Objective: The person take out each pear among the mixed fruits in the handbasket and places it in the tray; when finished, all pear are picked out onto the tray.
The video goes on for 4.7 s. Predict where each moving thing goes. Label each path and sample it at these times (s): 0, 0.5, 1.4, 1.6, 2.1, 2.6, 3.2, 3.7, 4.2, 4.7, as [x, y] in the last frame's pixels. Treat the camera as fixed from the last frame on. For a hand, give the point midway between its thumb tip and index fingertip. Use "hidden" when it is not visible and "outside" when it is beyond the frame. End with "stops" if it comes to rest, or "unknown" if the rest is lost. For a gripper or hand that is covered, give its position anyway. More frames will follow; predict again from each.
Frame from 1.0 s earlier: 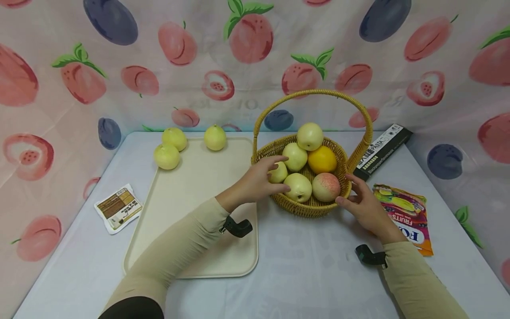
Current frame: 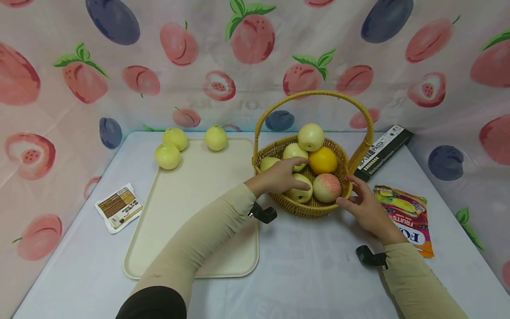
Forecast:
left hand: [311, 174] [313, 177] [314, 185] [313, 186] [316, 185] [318, 181] [312, 177] [309, 176] [307, 177] [303, 183]

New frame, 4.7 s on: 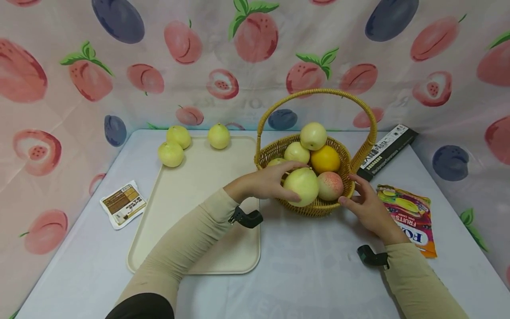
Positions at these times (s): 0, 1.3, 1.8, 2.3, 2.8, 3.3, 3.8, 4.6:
pale yellow pear: [301, 187] [253, 183] [230, 174] [222, 167] [216, 160] [215, 155] stops
left hand: [305, 181] [255, 181] [231, 172] [223, 163] [218, 156] [215, 152] stops

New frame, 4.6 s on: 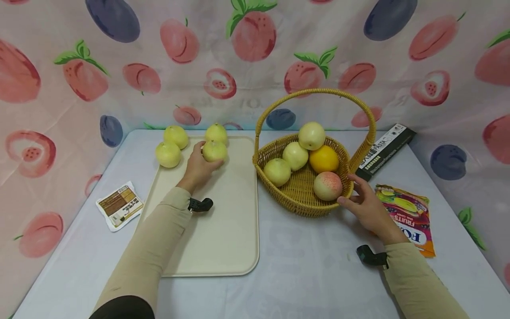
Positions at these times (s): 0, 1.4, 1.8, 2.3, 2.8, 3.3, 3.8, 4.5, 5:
pale yellow pear: [277, 172] [277, 172] [277, 172] [277, 172] [279, 172] [283, 174] [288, 177] stops
left hand: [215, 151] [273, 169] [286, 169] [292, 164] [295, 162] [296, 163] [298, 168] [298, 173] [299, 175]

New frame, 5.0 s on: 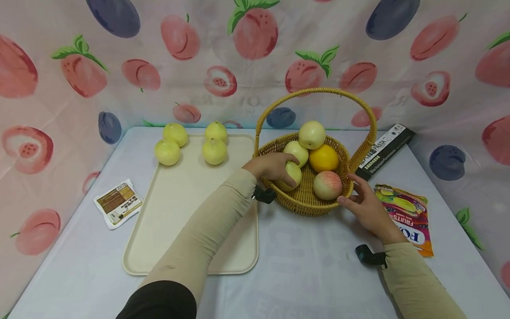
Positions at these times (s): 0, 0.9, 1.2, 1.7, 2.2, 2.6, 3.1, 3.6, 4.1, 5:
pale yellow pear: [288, 176] [291, 174] [292, 172] [293, 166] [283, 169] [269, 175] [246, 179] [223, 180] [202, 178] [176, 176]
left hand: [299, 174] [300, 171] [299, 167] [299, 162] [289, 166] [274, 171] [251, 175] [227, 176] [207, 175] [181, 170]

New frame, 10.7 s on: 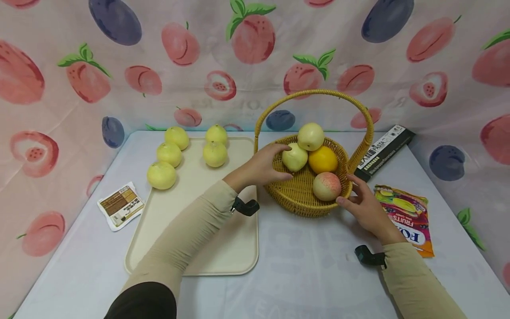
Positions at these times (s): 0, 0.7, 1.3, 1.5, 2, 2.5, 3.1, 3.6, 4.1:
pale yellow pear: [295, 157] [295, 156] [298, 163] [298, 166] [299, 168] [302, 172] stops
left hand: [293, 162] [301, 152] [302, 161] [302, 164] [302, 168] [307, 170] stops

